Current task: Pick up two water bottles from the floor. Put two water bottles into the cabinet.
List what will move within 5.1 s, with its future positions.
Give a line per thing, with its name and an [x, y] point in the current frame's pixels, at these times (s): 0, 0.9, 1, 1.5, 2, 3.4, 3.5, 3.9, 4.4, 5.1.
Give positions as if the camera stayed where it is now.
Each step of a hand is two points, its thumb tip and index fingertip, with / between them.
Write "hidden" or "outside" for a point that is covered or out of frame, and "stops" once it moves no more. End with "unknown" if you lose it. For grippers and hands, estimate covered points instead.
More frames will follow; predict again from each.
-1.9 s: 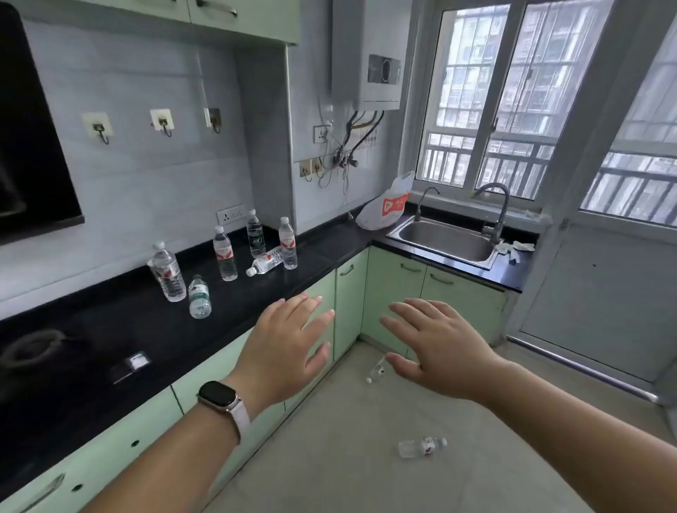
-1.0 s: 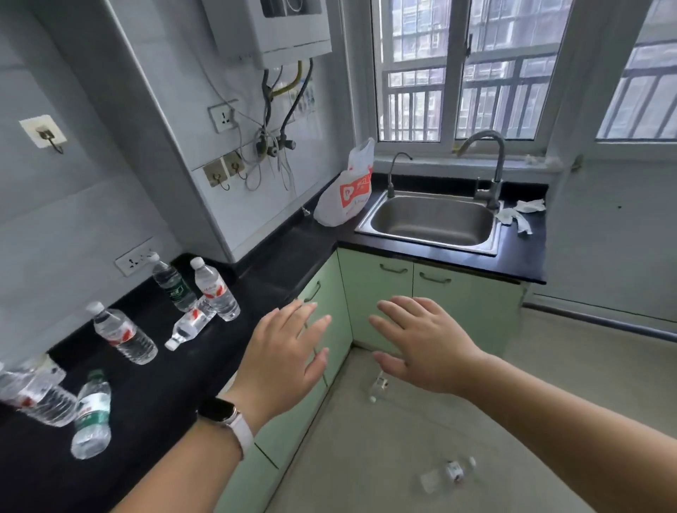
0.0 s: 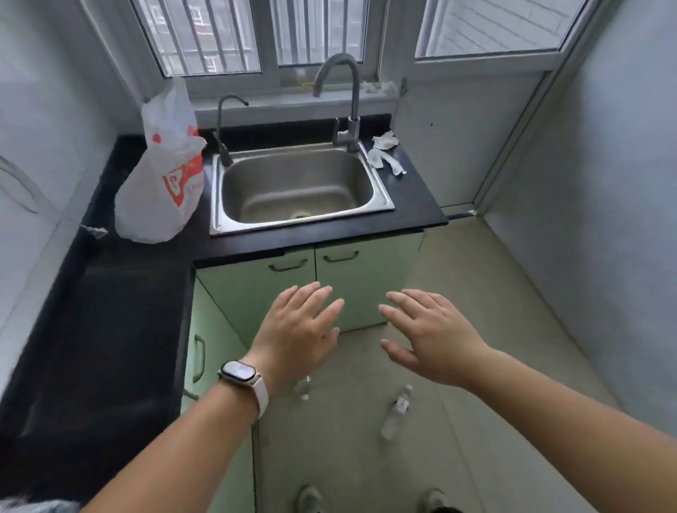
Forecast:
clear water bottle with red and white label: [304, 385] [304, 385] [304, 385] [304, 385] [304, 371] [363, 361] [373, 351] [413, 309] [572, 291] outside
clear water bottle with red and white label: [397, 414] [397, 414] [397, 414] [397, 414] [397, 413] [419, 378] [431, 369] [498, 333] outside outside
left hand: [330, 329]/[332, 305] [362, 376]/[362, 365] [358, 383]/[357, 372] [327, 389]/[325, 381] [312, 384]/[305, 369] [375, 368]/[362, 352] [386, 360]/[371, 341] [430, 323]/[413, 298] [596, 321]/[592, 282] outside
right hand: [385, 341]/[388, 311] [388, 385]/[390, 372] [382, 391]/[385, 379] [382, 404]/[389, 393] [392, 410]/[407, 402] [409, 383]/[423, 373] [421, 376]/[434, 365] [481, 344]/[504, 322] [671, 347]/outside outside

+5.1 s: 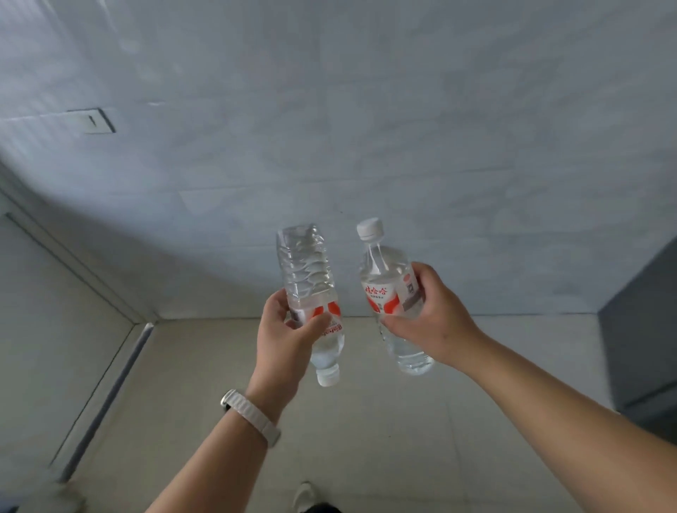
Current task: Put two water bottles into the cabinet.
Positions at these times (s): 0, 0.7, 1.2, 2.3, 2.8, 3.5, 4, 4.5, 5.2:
clear water bottle with red and white label: [312, 300] [415, 219] [612, 288] outside outside hidden hidden hidden hidden
clear water bottle with red and white label: [395, 298] [493, 265] outside outside outside hidden hidden hidden hidden
left hand: [327, 319]/[307, 293] [423, 246]/[424, 229] [596, 322]/[600, 299] outside outside unknown
right hand: [380, 320]/[395, 276] [469, 276]/[510, 250] outside outside outside unknown

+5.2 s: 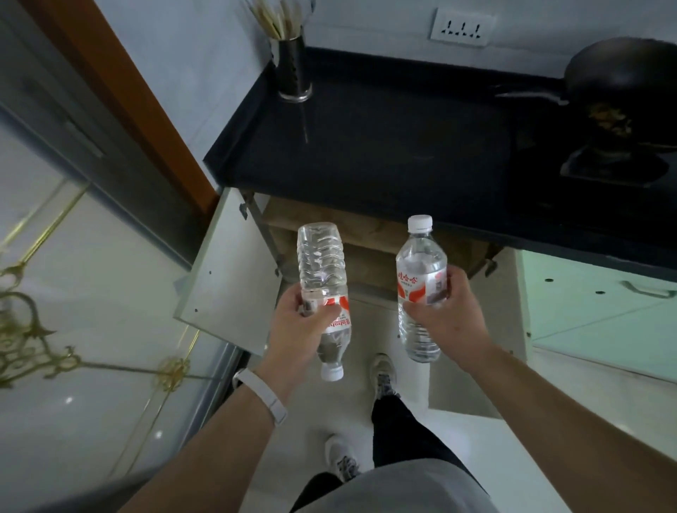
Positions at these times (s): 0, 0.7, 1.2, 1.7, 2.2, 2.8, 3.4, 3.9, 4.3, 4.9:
clear water bottle with red and white label: [325, 297] [325, 270] [338, 269] [346, 235] [353, 229] [346, 230] [337, 228] [348, 216] [356, 214] [348, 207]
clear water bottle with red and white label: [422, 290] [369, 266] [375, 257] [387, 228] [382, 220] [380, 225] [379, 225] [382, 223] [384, 221] [374, 212]
left hand: [338, 312]/[330, 291] [331, 281]/[324, 270] [340, 271]/[336, 260] [345, 241]/[344, 226] [350, 233]/[353, 217] [340, 238]/[332, 220] [331, 219]/[318, 205] [352, 208]/[339, 186] [364, 213]/[353, 195] [353, 213]/[345, 197]
right hand: [403, 303]/[433, 269] [363, 276]/[380, 259] [371, 259]/[385, 244] [381, 225]/[401, 210] [375, 221]/[397, 205] [374, 231]/[385, 222] [374, 233]/[382, 228] [374, 232]/[388, 220] [374, 234]/[388, 219] [368, 221]/[377, 206]

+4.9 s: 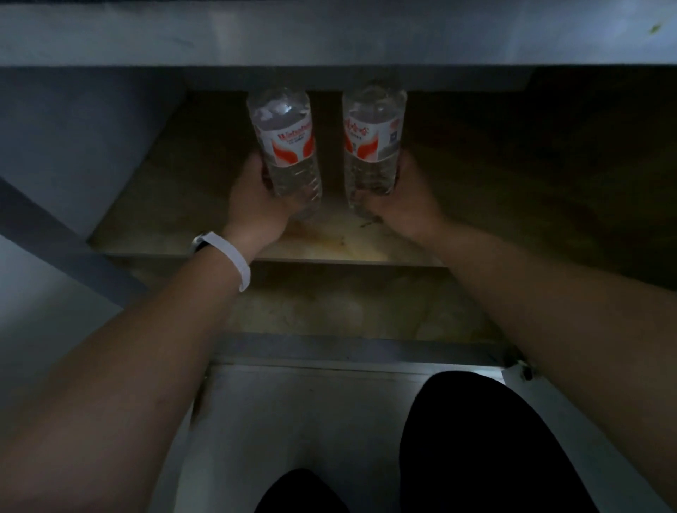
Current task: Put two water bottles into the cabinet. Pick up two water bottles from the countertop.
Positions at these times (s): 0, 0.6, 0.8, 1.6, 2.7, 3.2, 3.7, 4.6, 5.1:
clear water bottle with red and white label: [288, 146] [274, 134] [274, 135] [279, 135] hidden hidden hidden hidden hidden
clear water bottle with red and white label: [372, 144] [352, 132] [354, 134] [365, 136] hidden hidden hidden hidden hidden
left hand: [310, 181]/[283, 149] [290, 174]/[274, 140] [286, 170]/[273, 144] [279, 322]/[261, 282] unknown
right hand: [353, 194]/[368, 151] [347, 186]/[347, 147] [346, 178]/[358, 141] [362, 288]/[369, 252] unknown

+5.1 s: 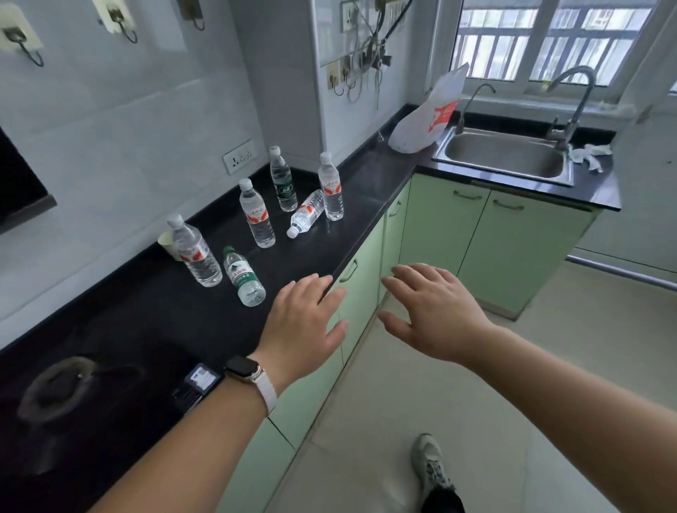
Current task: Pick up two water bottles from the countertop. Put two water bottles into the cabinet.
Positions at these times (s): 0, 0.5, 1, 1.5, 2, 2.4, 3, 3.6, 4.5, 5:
clear water bottle with red and white label: [195, 253] [195, 253] [195, 253] [195, 253] [194, 252] [193, 254] [182, 261] [188, 239] [232, 382] outside
water bottle with green cap and green and white label: [243, 277] [243, 277] [243, 277] [243, 277] [240, 276] [241, 279] [226, 253] [228, 217] [238, 316] outside
left hand: [340, 322]/[334, 296] [344, 252]/[329, 241] [275, 263]/[257, 259] [215, 276]/[197, 270] [215, 261]/[195, 256] [211, 259]/[191, 256] [205, 262]/[181, 260] [219, 238]/[189, 234] [268, 361]/[233, 382] outside
right hand: [382, 315]/[392, 289] [381, 237]/[373, 222] [316, 243]/[307, 237] [243, 262]/[242, 254] [230, 276]/[244, 264] [225, 278]/[242, 268] [221, 258]/[217, 238] [239, 225]/[220, 200] [272, 318]/[222, 303] outside

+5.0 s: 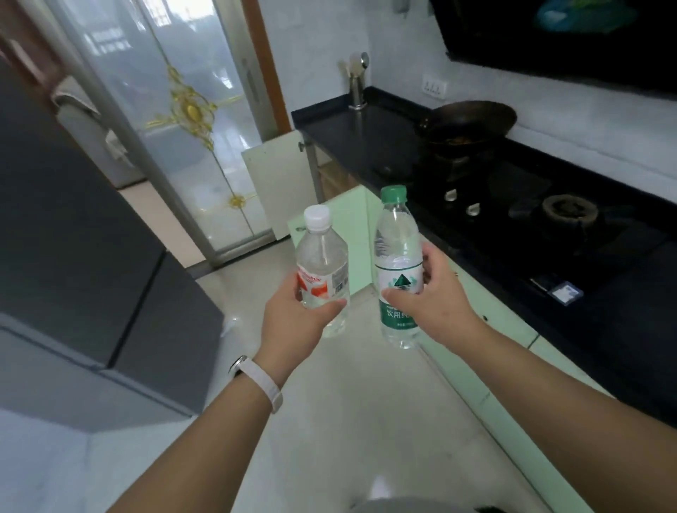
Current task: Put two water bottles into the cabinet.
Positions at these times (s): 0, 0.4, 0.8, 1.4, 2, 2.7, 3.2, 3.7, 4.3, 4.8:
clear water bottle with red and white label: [323, 273] [208, 291] [200, 253] [206, 190] [151, 171] [169, 149] [209, 113] [236, 108] [255, 115] [278, 149]
water bottle with green cap and green and white label: [399, 270] [296, 270] [275, 234] [259, 174] [203, 161] [213, 150] [248, 119] [264, 117] [273, 120] [296, 158]
left hand: [343, 303]/[321, 272] [237, 317]/[213, 295] [226, 274]/[204, 259] [229, 208]/[208, 197] [169, 182]/[154, 173] [182, 159]/[173, 151] [218, 123]/[212, 117] [240, 116]/[239, 110] [255, 123]/[257, 118] [279, 155]/[279, 152]
right hand: [384, 294]/[403, 247] [282, 294]/[295, 251] [263, 252]/[275, 217] [249, 186]/[259, 160] [191, 170]/[202, 146] [202, 156]/[212, 139] [237, 123]/[250, 111] [252, 117]/[267, 108] [262, 120]/[275, 113] [286, 157]/[298, 153]

